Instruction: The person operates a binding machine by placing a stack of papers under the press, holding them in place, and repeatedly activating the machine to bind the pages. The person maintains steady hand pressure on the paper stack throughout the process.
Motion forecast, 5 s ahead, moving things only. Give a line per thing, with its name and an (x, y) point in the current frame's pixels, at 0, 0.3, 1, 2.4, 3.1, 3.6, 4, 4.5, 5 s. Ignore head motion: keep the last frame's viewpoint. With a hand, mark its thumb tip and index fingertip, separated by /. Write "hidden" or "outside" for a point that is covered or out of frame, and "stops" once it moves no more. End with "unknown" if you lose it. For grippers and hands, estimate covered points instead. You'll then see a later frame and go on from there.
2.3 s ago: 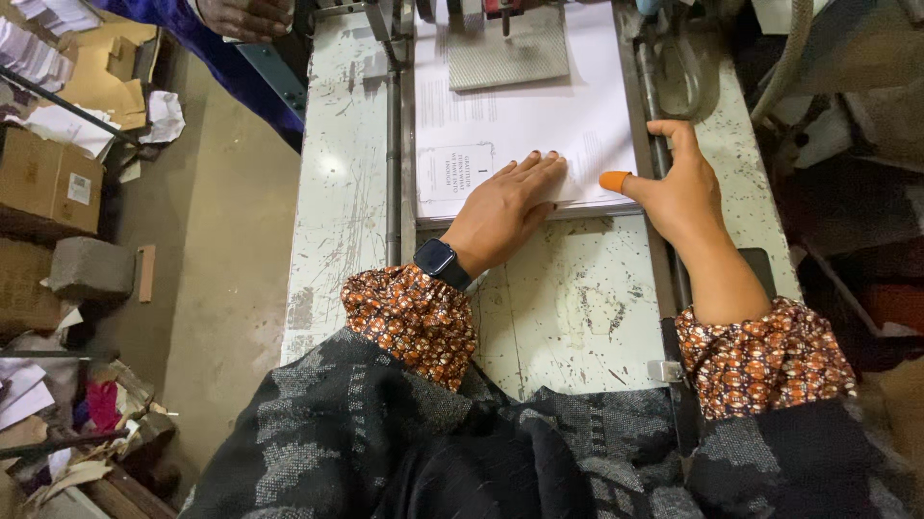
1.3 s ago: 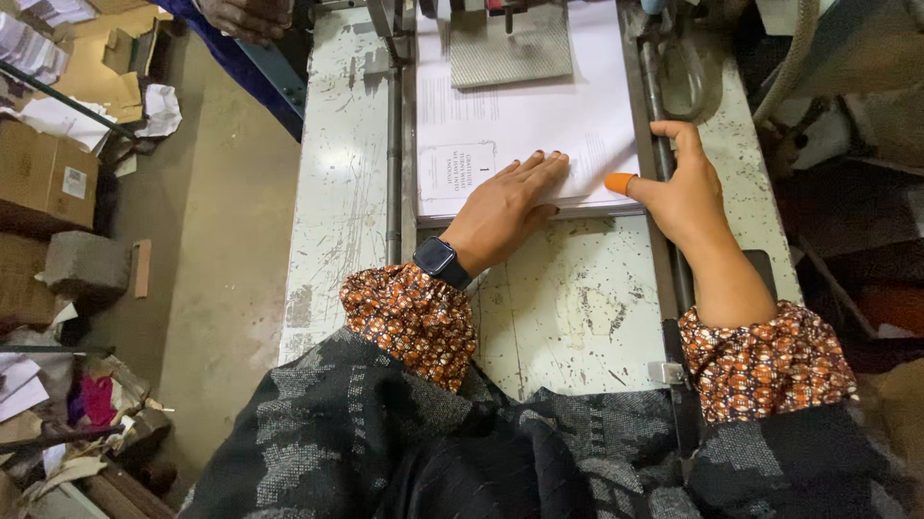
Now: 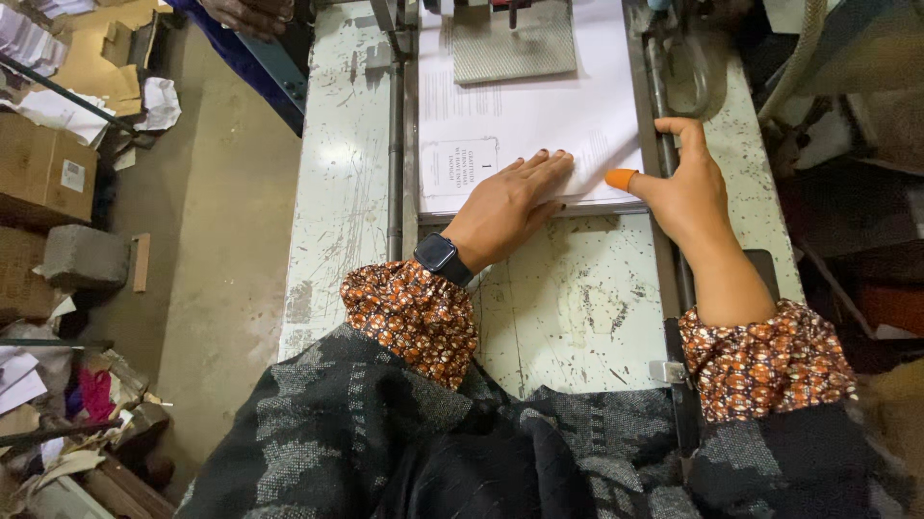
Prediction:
left hand: (555, 205)/(571, 157) (539, 190)/(570, 156) (548, 200)/(570, 160) (535, 189)/(571, 156) (526, 194)/(567, 155) (549, 198)/(569, 157) (522, 192)/(567, 155) (535, 190)/(567, 157) (551, 198)/(572, 158)

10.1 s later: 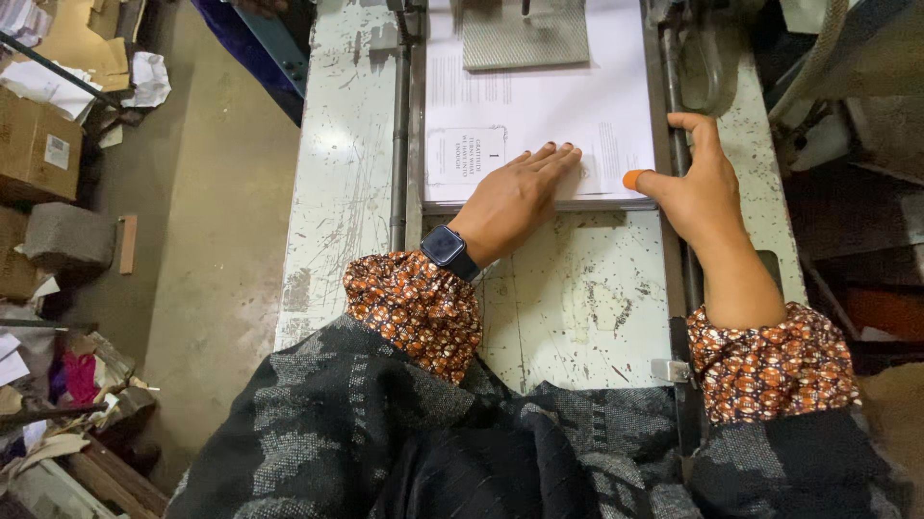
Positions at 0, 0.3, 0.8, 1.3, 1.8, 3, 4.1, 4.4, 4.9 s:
left hand: (540, 184)/(577, 151) (556, 188)/(581, 149) (545, 179)/(580, 148) (548, 180)/(580, 154) (566, 191)/(580, 156) (549, 178)/(577, 151) (564, 189)/(576, 151) stops
right hand: (632, 180)/(673, 120) (628, 170)/(671, 120) (623, 158)/(669, 120) (624, 174)/(669, 120) (617, 161)/(673, 117) (624, 157)/(672, 120) (611, 166)/(673, 121) (611, 173)/(673, 123) (603, 163)/(684, 110)

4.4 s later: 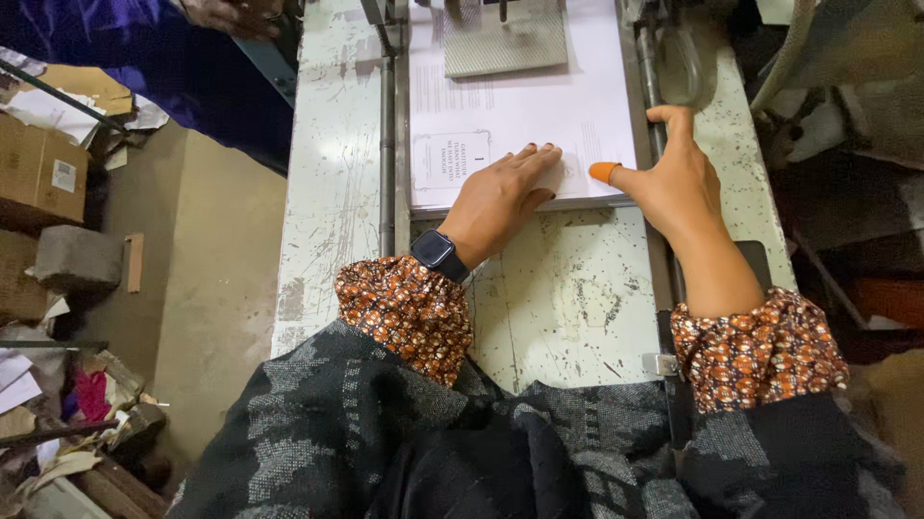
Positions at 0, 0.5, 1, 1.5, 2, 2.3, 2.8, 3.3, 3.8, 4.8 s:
right hand: (592, 173)/(651, 121) (584, 164)/(662, 108) (617, 166)/(679, 99) (598, 171)/(662, 101) (606, 182)/(659, 102) (602, 175)/(662, 102) stops

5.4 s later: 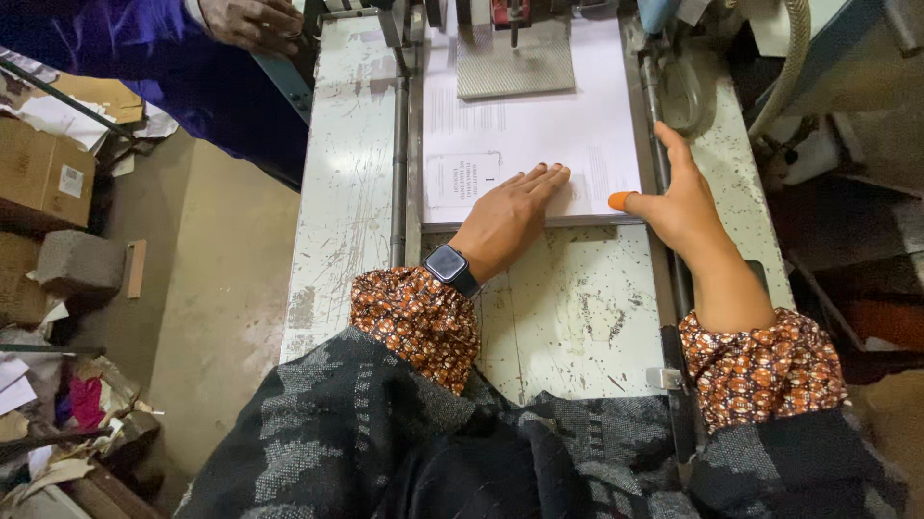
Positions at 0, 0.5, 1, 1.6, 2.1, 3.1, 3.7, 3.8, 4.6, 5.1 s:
left hand: (536, 206)/(566, 169) (539, 206)/(565, 171) (561, 214)/(568, 169) (548, 210)/(566, 169) (546, 204)/(561, 170) (539, 205)/(564, 175) (535, 205)/(568, 180) (534, 202)/(566, 180) (537, 202)/(566, 180) (541, 203)/(565, 186)
right hand: (613, 201)/(659, 128) (609, 195)/(662, 126) (607, 191)/(664, 123) (612, 199)/(664, 125) (612, 190)/(657, 117) (605, 175)/(612, 161) (588, 200)/(674, 104) (592, 196)/(680, 101) (638, 162)/(669, 127) (635, 164)/(665, 129)

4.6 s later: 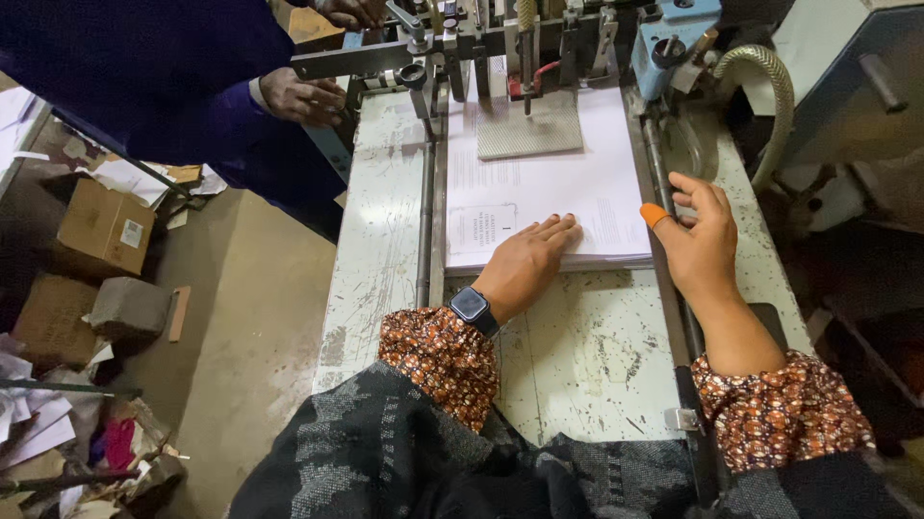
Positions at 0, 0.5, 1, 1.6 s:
left hand: (552, 249)/(580, 228) (557, 249)/(579, 234) (565, 270)/(578, 236) (540, 258)/(576, 229)
right hand: (647, 211)/(674, 179) (644, 213)/(672, 181) (609, 260)/(643, 181) (606, 264)/(603, 238)

